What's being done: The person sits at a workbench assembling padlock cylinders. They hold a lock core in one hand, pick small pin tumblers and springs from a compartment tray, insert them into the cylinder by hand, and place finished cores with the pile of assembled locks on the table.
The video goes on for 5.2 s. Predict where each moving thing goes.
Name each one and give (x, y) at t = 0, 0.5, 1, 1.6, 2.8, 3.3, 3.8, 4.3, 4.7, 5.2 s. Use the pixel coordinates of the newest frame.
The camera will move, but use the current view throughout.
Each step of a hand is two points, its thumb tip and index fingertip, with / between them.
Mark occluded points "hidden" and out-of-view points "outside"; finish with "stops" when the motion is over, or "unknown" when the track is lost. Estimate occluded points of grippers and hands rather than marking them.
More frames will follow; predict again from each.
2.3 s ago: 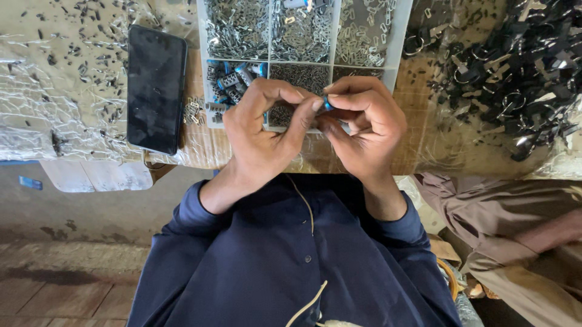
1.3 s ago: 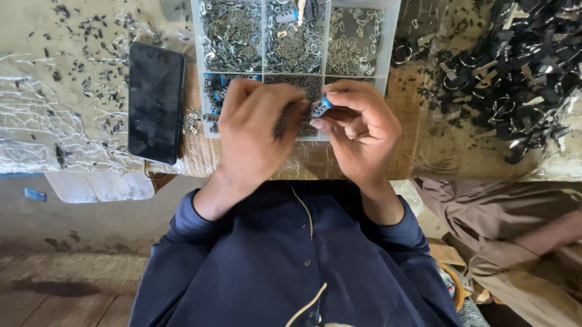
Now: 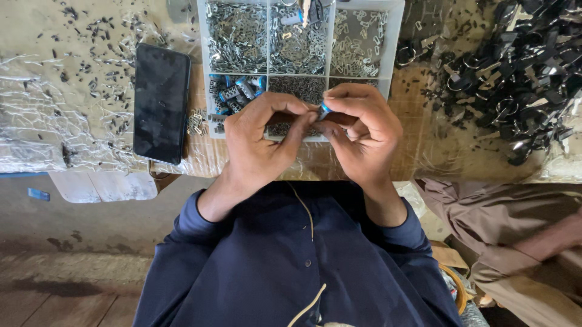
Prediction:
grey lock core with blue cap: (323, 112) (324, 110) (322, 113) (328, 101) (326, 105) (325, 107) (325, 109) (320, 110) (335, 97) (327, 106)
right hand: (319, 120)/(330, 100) (319, 119)/(331, 102) (318, 122)/(329, 105) (325, 115)/(338, 90) (322, 119)/(335, 94) (320, 119)/(332, 96) (319, 120)/(329, 99) (320, 120)/(327, 103) (329, 111)/(341, 84) (322, 120)/(337, 93)

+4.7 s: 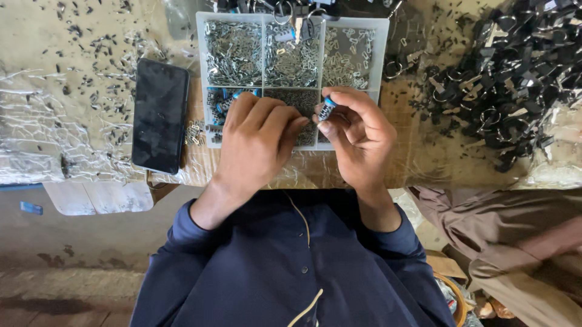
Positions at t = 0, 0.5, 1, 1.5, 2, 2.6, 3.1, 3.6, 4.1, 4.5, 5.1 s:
grey lock core with blue cap: (326, 108) (320, 116) (314, 122) (320, 115) (319, 115) (320, 116) (316, 122) (319, 120) (319, 118) (315, 123) (317, 127)
left hand: (303, 119)/(296, 112) (298, 129)/(298, 118) (305, 130)/(299, 119) (299, 125)/(298, 115) (301, 120)/(298, 114) (301, 127)/(299, 114) (304, 131)/(303, 116) (295, 130)/(295, 116) (302, 127)/(299, 113) (300, 126)/(293, 116) (297, 131)/(288, 117)
right hand: (322, 121)/(332, 95) (315, 130)/(329, 103) (315, 130)/(321, 116) (315, 130)/(327, 104) (315, 130)/(327, 105) (312, 130)/(325, 107) (313, 132)/(320, 116) (314, 134)/(324, 110) (312, 131)/(324, 107) (313, 130)/(320, 115) (313, 133)/(327, 120)

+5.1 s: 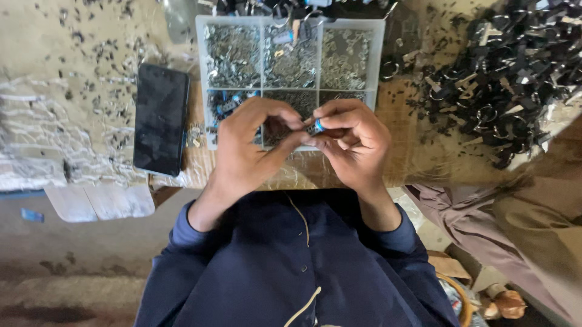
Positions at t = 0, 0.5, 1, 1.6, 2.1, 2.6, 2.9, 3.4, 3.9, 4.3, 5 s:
grey lock core with blue cap: (316, 127) (383, 196) (368, 213) (430, 205) (400, 194) (311, 213) (319, 208) (307, 203) (290, 226) (277, 213) (280, 212)
left hand: (296, 131)/(287, 117) (369, 147)/(373, 130) unknown
right hand: (312, 133)/(325, 120) (371, 203)/(393, 192) (362, 220)/(379, 208) (413, 210)/(443, 198) (388, 202)/(416, 185) (312, 226)/(315, 205) (313, 220)/(321, 201) (304, 215)/(311, 193) (292, 229)/(287, 209) (277, 224)/(273, 202) (282, 225)/(280, 203)

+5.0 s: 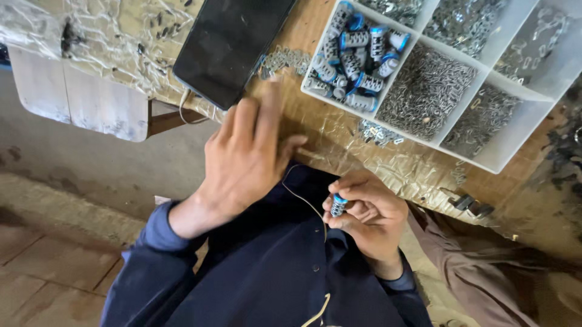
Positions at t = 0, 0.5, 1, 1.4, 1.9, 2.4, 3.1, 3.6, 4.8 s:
grey lock core with blue cap: (337, 205) (340, 220) (359, 217) (390, 223) (377, 218) (372, 211) (387, 220) (382, 234) (360, 215)
left hand: (296, 141)/(270, 88) (296, 163)/(299, 133) (321, 143)/(329, 138) (316, 175)/(325, 167) (310, 164)/(315, 158) (364, 218)/(373, 215) (381, 182)/(406, 160) (362, 184)/(381, 171) (286, 137)/(281, 104)
right hand: (331, 222)/(343, 196) (335, 227)/(344, 204) (353, 230)/(370, 210) (378, 232)/(401, 213) (365, 229)/(388, 206) (362, 227)/(380, 203) (375, 229)/(391, 208) (377, 242)/(394, 221) (354, 233)/(368, 203)

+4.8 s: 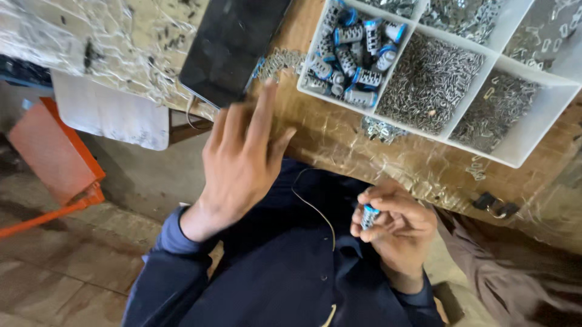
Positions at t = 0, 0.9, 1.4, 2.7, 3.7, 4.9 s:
grey lock core with blue cap: (369, 216) (370, 223) (378, 212) (408, 230) (408, 239) (414, 228)
left hand: (289, 137)/(282, 104) (280, 158)/(298, 129) (307, 177)/(305, 172) (382, 188)/(393, 163) (405, 234)/(431, 215) (405, 233)/(425, 232)
right hand: (363, 235)/(377, 204) (360, 235)/(379, 208) (367, 223)/(387, 198) (392, 236)/(418, 216) (399, 252)/(416, 230) (406, 241)/(419, 218)

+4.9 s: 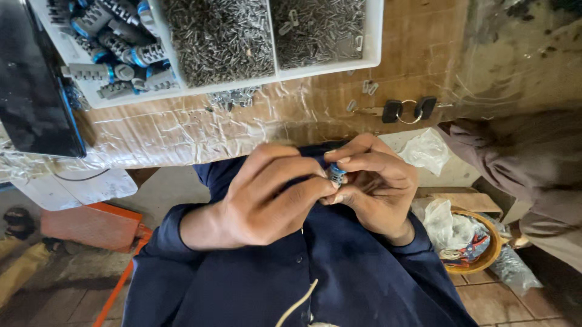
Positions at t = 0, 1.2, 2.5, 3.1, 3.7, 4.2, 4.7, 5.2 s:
grey lock core with blue cap: (336, 175) (319, 173) (258, 185) (275, 240) outside hidden hidden hidden
pair of black-headed keys on a ring: (406, 111) (406, 111) (184, 198) (259, 262) (311, 106) hidden hidden hidden
left hand: (319, 189)/(325, 183) (298, 191)/(297, 185) (219, 196)/(199, 188) (241, 263)/(257, 263) (218, 181)/(174, 169) (85, 101)/(76, 92) (207, 33)/(183, 3) (220, 27)/(193, 4)
right hand: (334, 191)/(337, 162) (318, 190)/(323, 158) (273, 183)/(260, 170) (292, 230)/(292, 228) (338, 194)/(334, 127) outside outside outside

